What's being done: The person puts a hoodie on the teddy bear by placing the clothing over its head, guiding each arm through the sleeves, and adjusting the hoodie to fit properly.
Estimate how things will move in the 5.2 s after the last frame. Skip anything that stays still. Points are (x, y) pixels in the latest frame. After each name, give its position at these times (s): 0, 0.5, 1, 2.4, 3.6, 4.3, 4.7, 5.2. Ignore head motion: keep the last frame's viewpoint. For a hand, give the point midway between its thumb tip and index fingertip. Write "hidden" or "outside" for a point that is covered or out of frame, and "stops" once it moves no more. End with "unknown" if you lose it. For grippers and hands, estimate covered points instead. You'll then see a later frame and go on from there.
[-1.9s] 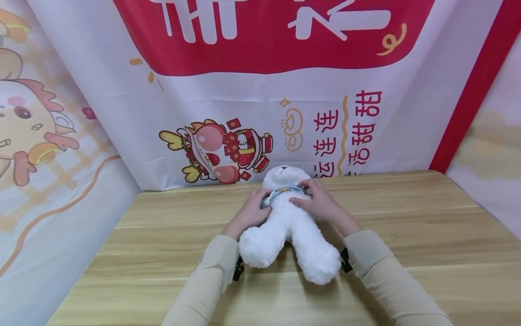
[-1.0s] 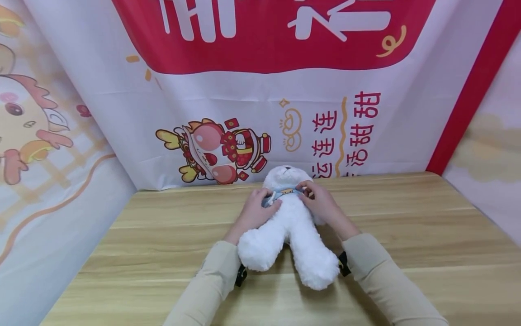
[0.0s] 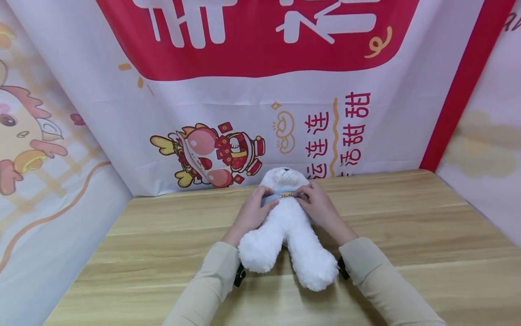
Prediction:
white teddy bear: (287, 218) (284, 218) (285, 222) (284, 222) (284, 218) (281, 218) stops
light blue toy hoodie: (283, 195) (280, 196) (280, 198) (282, 197) (285, 205) (278, 202) (273, 200) (278, 204)
left hand: (272, 197) (263, 198) (278, 201) (278, 205) (276, 209) (264, 204) (265, 205) (277, 203)
right hand: (291, 197) (286, 196) (289, 206) (291, 203) (293, 206) (288, 205) (288, 205) (293, 210)

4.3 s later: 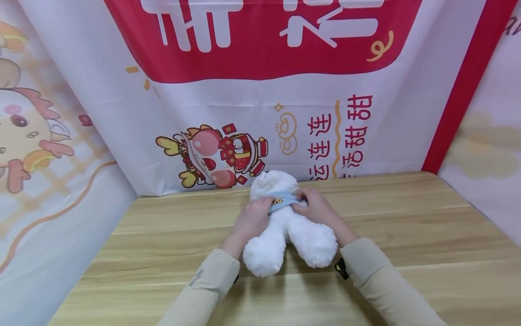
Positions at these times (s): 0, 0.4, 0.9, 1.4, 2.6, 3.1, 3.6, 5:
left hand: (267, 204) (268, 205) (280, 203) (291, 204) (295, 209) (296, 210) (297, 211) (300, 212)
right hand: (291, 205) (291, 205) (295, 210) (301, 207) (308, 205) (305, 202) (308, 209) (310, 198)

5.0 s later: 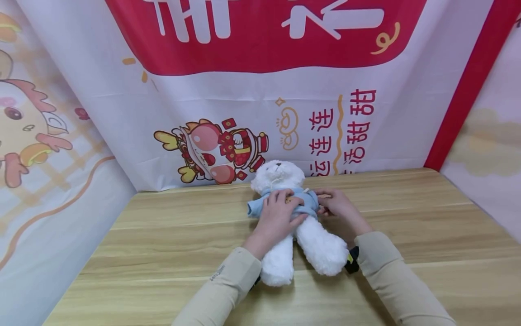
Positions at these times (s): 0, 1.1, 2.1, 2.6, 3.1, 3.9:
left hand: (301, 209) (295, 196) (258, 200) stops
right hand: (311, 195) (299, 189) unknown

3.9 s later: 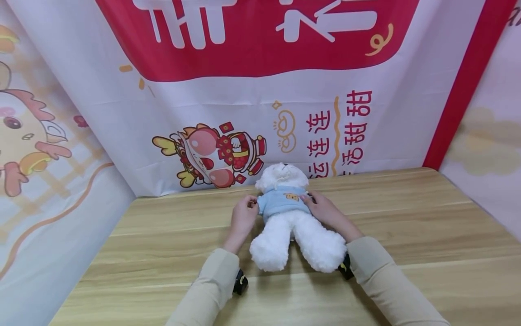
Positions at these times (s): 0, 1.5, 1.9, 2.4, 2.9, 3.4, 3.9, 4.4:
light blue toy hoodie: (283, 201) (279, 201) (276, 202) stops
left hand: (254, 203) (248, 199) (241, 199) (248, 208) (235, 202) (248, 203) (243, 200) (237, 199)
right hand: (297, 193) (289, 205) (284, 205) (286, 205) stops

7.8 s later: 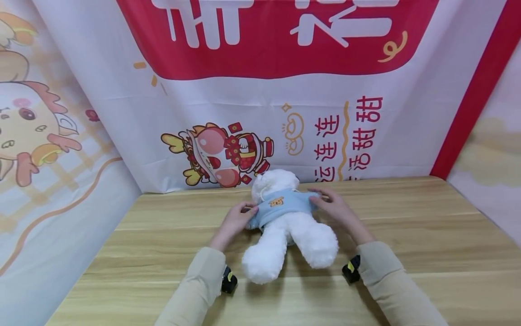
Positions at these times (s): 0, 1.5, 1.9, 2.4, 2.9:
left hand: (253, 206) (267, 209) (279, 213) (278, 218) unknown
right hand: (305, 193) (287, 204) (292, 212) (294, 214) unknown

